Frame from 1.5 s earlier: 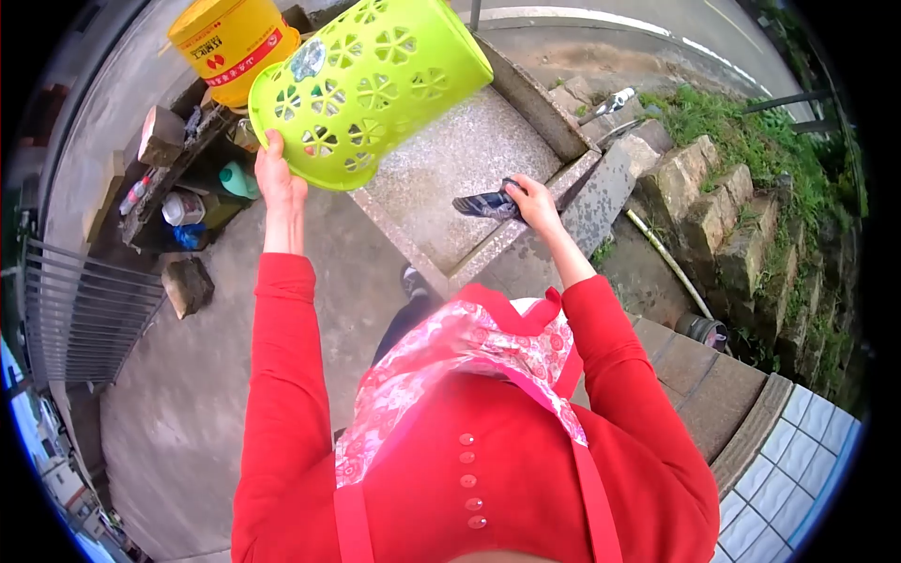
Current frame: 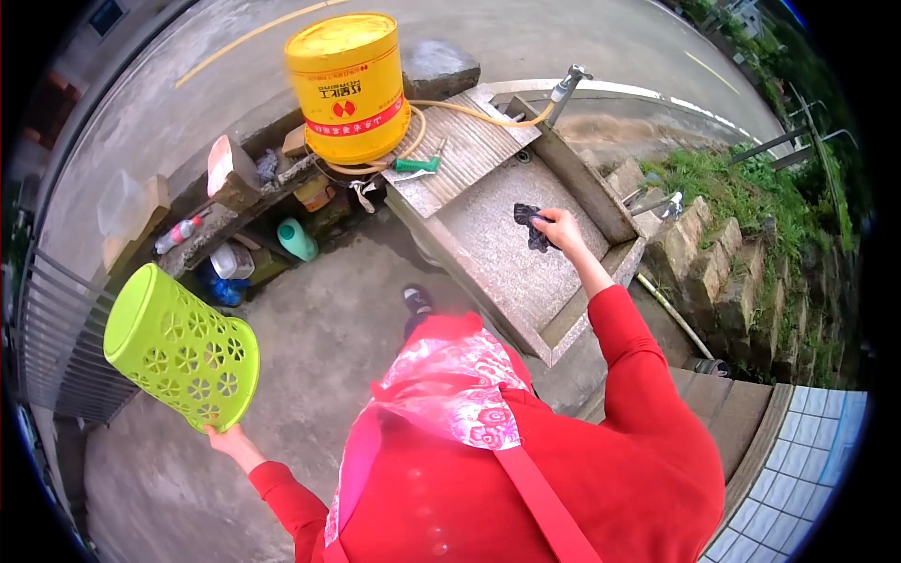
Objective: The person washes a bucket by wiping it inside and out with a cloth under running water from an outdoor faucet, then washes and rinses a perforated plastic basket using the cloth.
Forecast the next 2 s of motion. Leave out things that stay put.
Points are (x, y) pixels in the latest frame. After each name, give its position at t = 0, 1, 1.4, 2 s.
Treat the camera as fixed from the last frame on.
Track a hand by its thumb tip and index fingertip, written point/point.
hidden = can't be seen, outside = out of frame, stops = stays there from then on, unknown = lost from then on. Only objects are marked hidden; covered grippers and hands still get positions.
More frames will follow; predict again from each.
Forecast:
lime green perforated plastic basket: (183, 352) (205, 372) (215, 380) (214, 385)
dark blue patterned cloth: (531, 225) (344, 140) (282, 142) (473, 126)
left hand: (201, 424)/(203, 412) (178, 403)/(181, 406) (184, 410)/(193, 417) (186, 419)/(196, 422)
right hand: (534, 222)/(536, 218) (336, 128)/(337, 127) (284, 144)/(287, 136) (423, 140)/(432, 140)

